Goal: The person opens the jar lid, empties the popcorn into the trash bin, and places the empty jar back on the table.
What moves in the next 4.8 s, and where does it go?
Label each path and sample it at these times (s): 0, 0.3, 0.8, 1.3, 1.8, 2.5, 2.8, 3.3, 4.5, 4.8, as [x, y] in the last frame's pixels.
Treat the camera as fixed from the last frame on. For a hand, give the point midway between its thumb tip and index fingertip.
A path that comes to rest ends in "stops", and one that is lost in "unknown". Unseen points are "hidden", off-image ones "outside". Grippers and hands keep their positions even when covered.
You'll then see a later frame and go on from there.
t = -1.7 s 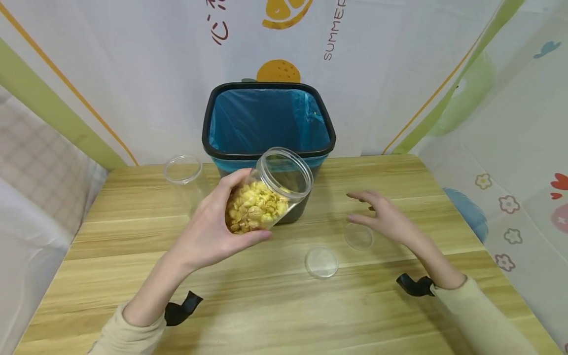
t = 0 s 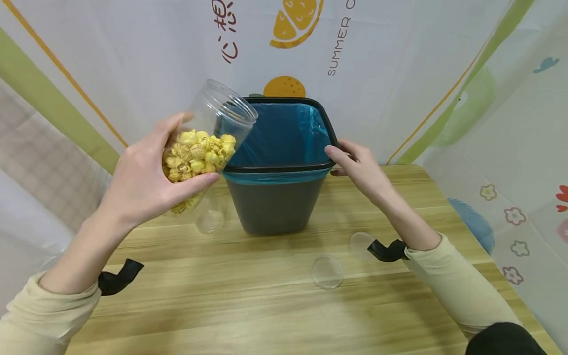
clear plastic jar: [205, 145] [202, 133] [210, 118] [215, 115] [217, 115] [218, 111] [216, 106] [213, 101] [212, 88] [220, 86]
yellow popcorn: [195, 158] [194, 141] [205, 126] [215, 123] [228, 125] [235, 126] [242, 128] [239, 132] hidden hidden
left hand: [200, 148] [198, 133] [210, 117] [216, 117] [219, 120] [221, 116] [218, 113] [215, 112] [216, 107] [225, 103]

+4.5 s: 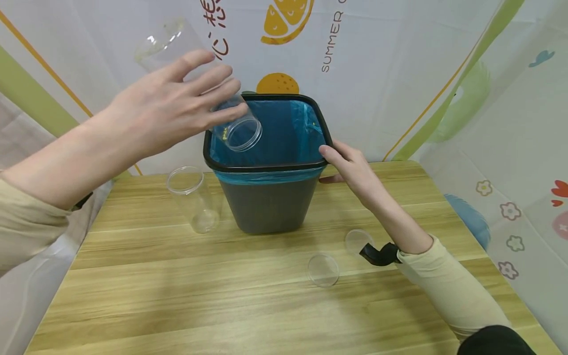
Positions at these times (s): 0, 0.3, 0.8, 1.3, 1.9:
clear plastic jar: [201, 86] [209, 84] [213, 83] [215, 74] hidden
left hand: [205, 105] [214, 101] [216, 97] [219, 88] unknown

